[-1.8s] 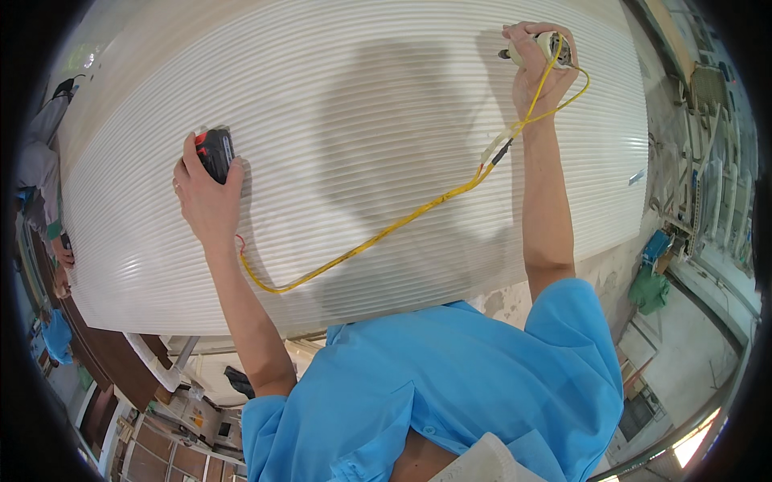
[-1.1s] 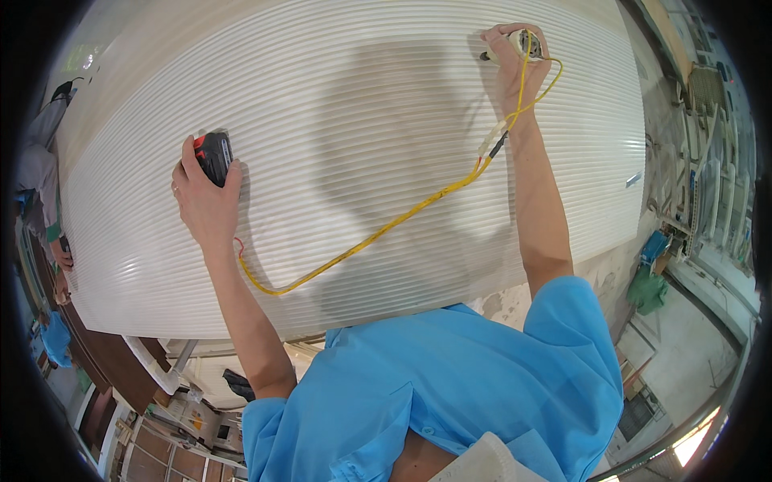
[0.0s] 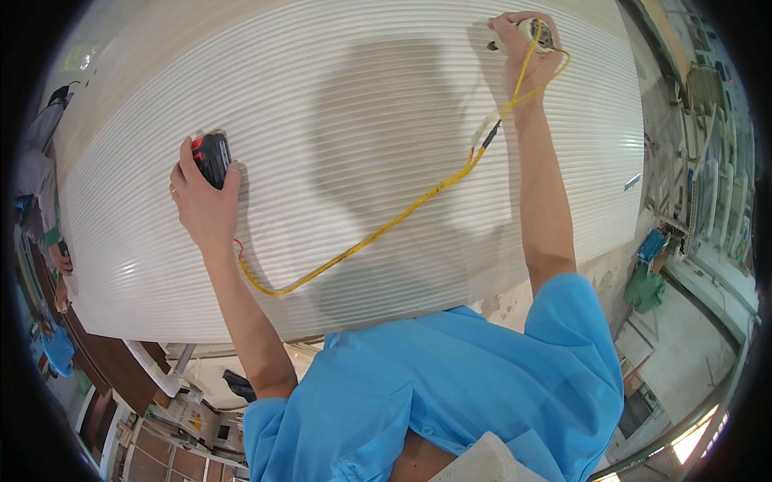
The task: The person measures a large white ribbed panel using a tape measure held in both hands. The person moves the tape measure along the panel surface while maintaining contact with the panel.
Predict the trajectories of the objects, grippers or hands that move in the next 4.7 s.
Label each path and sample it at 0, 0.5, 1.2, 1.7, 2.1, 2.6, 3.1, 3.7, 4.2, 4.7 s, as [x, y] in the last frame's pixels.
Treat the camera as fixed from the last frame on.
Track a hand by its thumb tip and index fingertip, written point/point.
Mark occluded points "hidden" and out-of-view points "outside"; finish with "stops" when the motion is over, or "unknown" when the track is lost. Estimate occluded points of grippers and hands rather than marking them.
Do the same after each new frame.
cream rotary power tool with yellow cable: [526, 37] [521, 34] [517, 25] [519, 18] [511, 11] [510, 5] outside outside outside outside
right hand: [499, 24]/[507, 22] [492, 20]/[501, 16] [494, 11]/[499, 8] [493, 3]/[503, 4] outside outside outside outside outside outside

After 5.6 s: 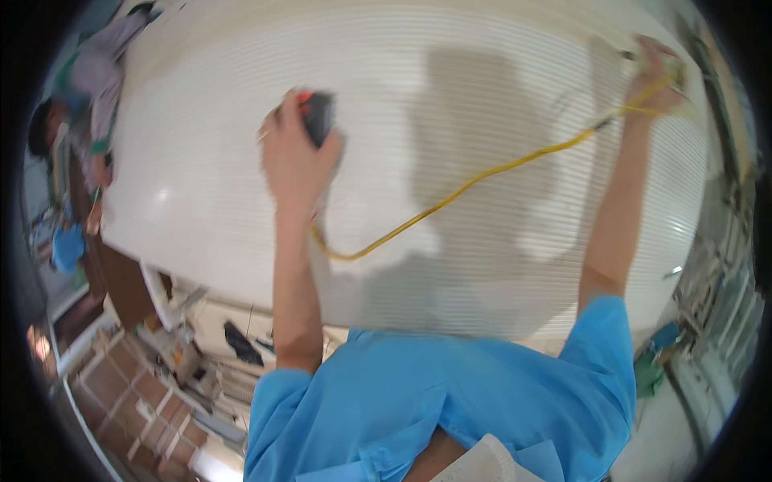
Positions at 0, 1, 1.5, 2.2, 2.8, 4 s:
black and red battery pack: [316, 116] [250, 216] [249, 212] [246, 206] stops
cream rotary power tool with yellow cable: [661, 70] [516, 381] [520, 387] [517, 345] [523, 348] [534, 337]
left hand: [331, 134]/[296, 92] [264, 229]/[230, 197] unknown
right hand: [644, 44]/[644, 36] [522, 373]/[530, 372] [525, 372]/[533, 380] [509, 324]/[520, 330] [513, 327]/[525, 331] [523, 315]/[535, 317]

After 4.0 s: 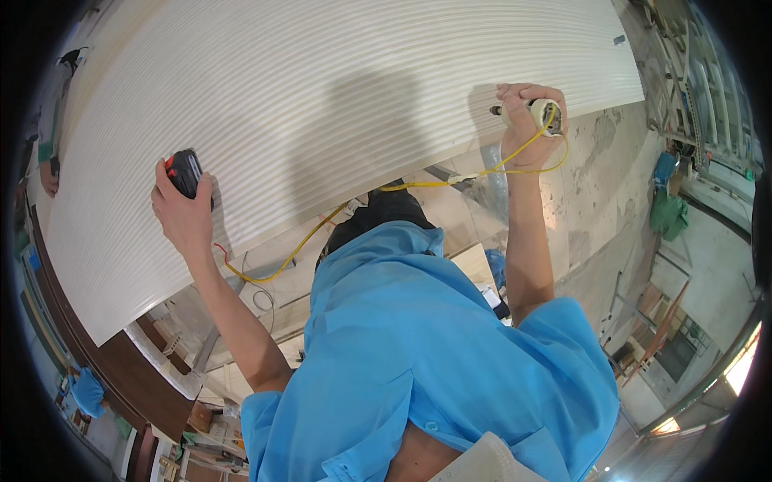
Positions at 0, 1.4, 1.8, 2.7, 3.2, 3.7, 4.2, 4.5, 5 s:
black and red battery pack: [185, 174] [186, 169] [186, 169] [185, 169] [185, 169] [184, 169] [184, 167] [182, 164] [180, 159]
cream rotary power tool with yellow cable: [536, 114] [522, 82] [528, 75] [515, 60] [524, 54] [513, 44] [505, 40] [517, 34] [505, 29]
right hand: [507, 99]/[520, 94] [495, 68]/[508, 63] [499, 62]/[514, 56] [484, 46]/[500, 40] [493, 41]/[507, 38] [486, 33]/[500, 27] [477, 30]/[489, 23] [487, 23]/[499, 18] [477, 19]/[490, 13]

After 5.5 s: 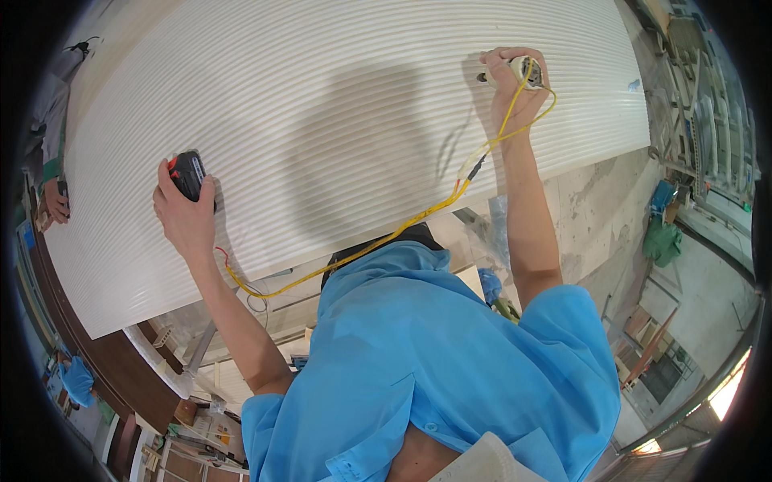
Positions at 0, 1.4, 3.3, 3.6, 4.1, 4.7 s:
black and red battery pack: [187, 175] hidden [181, 160] [180, 157] [179, 153] [177, 152]
cream rotary power tool with yellow cable: [516, 74] [509, 55] [520, 37] [512, 31] [515, 21] [498, 15]
right hand: [491, 59]/[503, 54] [486, 42]/[497, 37] [491, 25]/[502, 20] [483, 18]/[493, 13] [485, 9]/[494, 6] [471, 4]/[481, 1]

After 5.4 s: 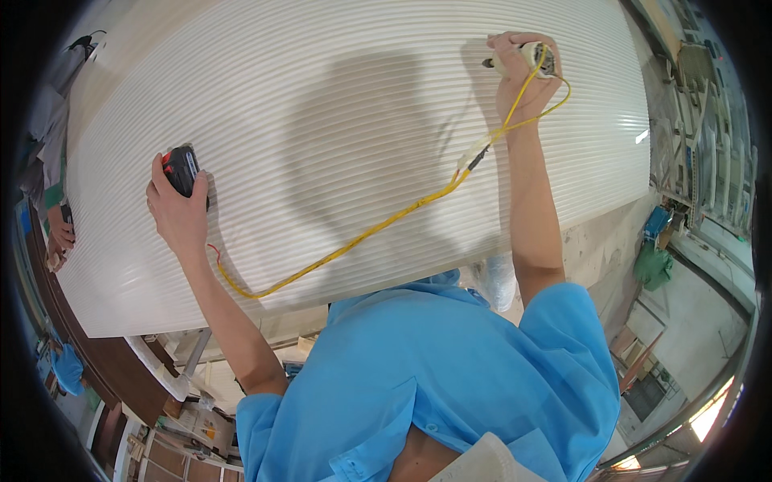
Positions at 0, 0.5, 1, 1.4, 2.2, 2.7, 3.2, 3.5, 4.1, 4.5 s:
black and red battery pack: [181, 170] [179, 164] [178, 159] [175, 150] stops
cream rotary power tool with yellow cable: [527, 59] [530, 50] [518, 43] [507, 46] [512, 35] [523, 25] [520, 20] [502, 20] [515, 7] [512, 0]
left hand: [198, 172]/[157, 157] [197, 165]/[155, 150] [195, 160]/[154, 143] stops
right hand: [498, 43]/[508, 40] [498, 34]/[510, 32] [492, 31]/[504, 26] [479, 34]/[492, 30] [483, 22]/[496, 18] [493, 10]/[506, 7] [486, 7]/[499, 5] [475, 7]/[488, 4] outside outside

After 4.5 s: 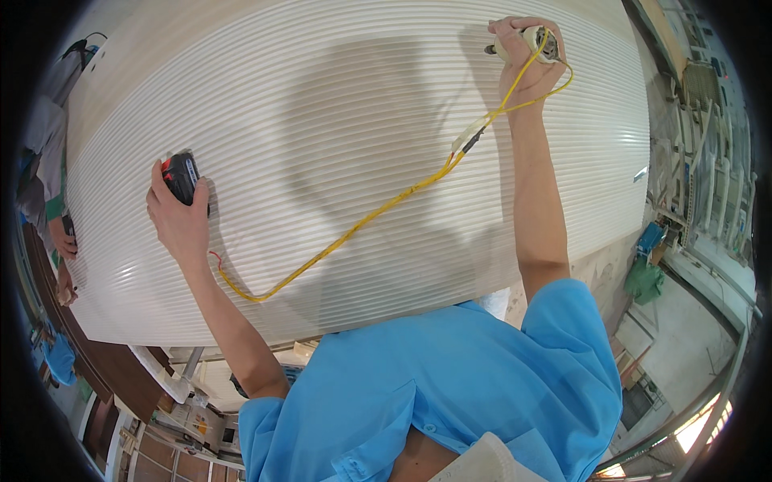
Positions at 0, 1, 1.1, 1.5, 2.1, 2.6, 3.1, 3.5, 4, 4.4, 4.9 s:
cream rotary power tool with yellow cable: [531, 45] [511, 28] [505, 27] [505, 21] [519, 10] outside outside outside outside outside outside
right hand: [498, 28]/[509, 27] [482, 13]/[493, 11] [479, 13]/[489, 12] [476, 7]/[491, 6] outside outside outside outside outside outside outside

